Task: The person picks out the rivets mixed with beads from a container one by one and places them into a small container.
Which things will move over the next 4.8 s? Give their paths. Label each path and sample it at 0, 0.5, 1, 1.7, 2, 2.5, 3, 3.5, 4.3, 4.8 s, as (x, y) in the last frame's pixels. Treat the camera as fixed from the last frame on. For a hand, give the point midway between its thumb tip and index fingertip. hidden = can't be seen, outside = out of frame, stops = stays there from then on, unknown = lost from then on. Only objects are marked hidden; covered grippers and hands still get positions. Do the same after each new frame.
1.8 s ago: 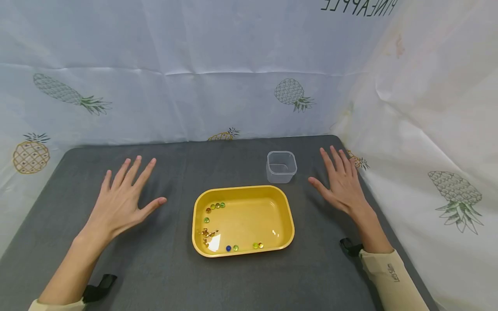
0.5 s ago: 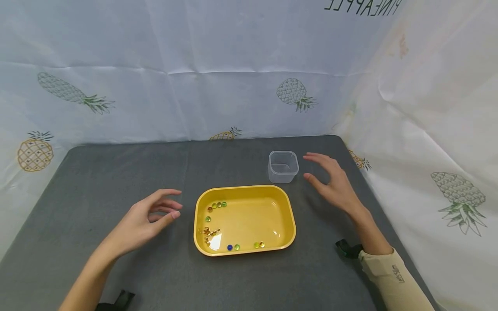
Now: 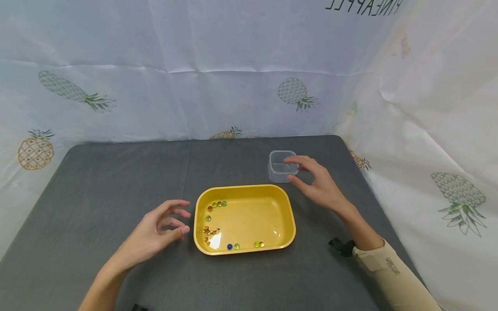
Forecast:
left hand: (186, 219) (192, 225) stops
right hand: (288, 172) (265, 179) (238, 191) (221, 199) (214, 200) (207, 208) (205, 217) (210, 226) (216, 231) (216, 233)

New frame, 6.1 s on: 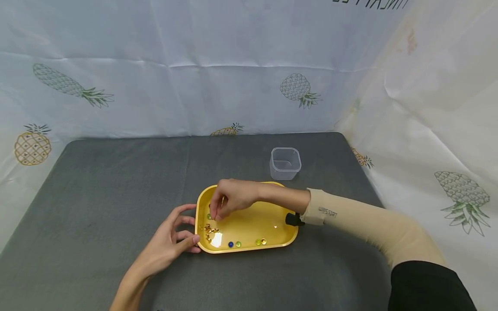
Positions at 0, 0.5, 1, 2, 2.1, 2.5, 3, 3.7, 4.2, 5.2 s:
small gold rivet: (214, 220) (215, 213) (219, 203) (247, 171) (251, 168) (262, 160) (276, 156) (286, 154) stops
right hand: (214, 221) (215, 215) (220, 203) (251, 173) (256, 170) (267, 162) (280, 156) (289, 155) stops

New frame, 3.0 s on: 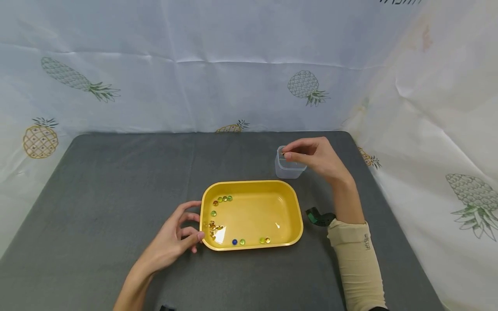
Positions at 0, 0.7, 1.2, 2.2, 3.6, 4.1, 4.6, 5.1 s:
small gold rivet: (283, 155) (293, 154) (294, 155) (291, 155) hidden hidden hidden hidden
right hand: (287, 155) (296, 154) (297, 155) (295, 156) (293, 157) (293, 156) (290, 156) (286, 155)

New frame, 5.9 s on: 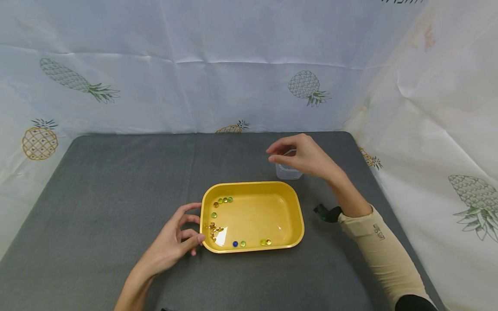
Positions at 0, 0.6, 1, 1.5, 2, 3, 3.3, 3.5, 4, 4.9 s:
right hand: (270, 158) (249, 169) (231, 183) (220, 198) (215, 211) (210, 225) (211, 226) (212, 227) stops

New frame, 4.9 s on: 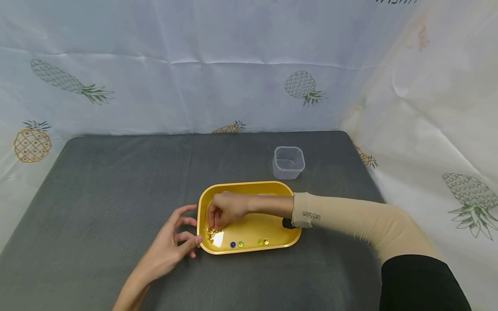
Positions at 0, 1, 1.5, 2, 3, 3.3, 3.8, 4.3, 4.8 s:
small gold rivet: (212, 229) (211, 225) (211, 218) (211, 208) (222, 189) (231, 183) (242, 172) (258, 161) (270, 155)
right hand: (212, 231) (211, 225) (209, 220) (210, 208) (223, 191) (232, 184) (244, 174) (261, 162) (272, 157)

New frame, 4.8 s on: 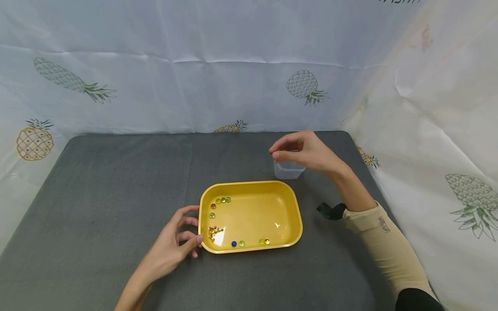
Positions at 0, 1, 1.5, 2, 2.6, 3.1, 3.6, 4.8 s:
small gold rivet: (272, 155) (285, 153) (288, 153) (289, 153) (289, 154) (289, 155) (289, 156) (285, 168)
right hand: (274, 156) (288, 156) stops

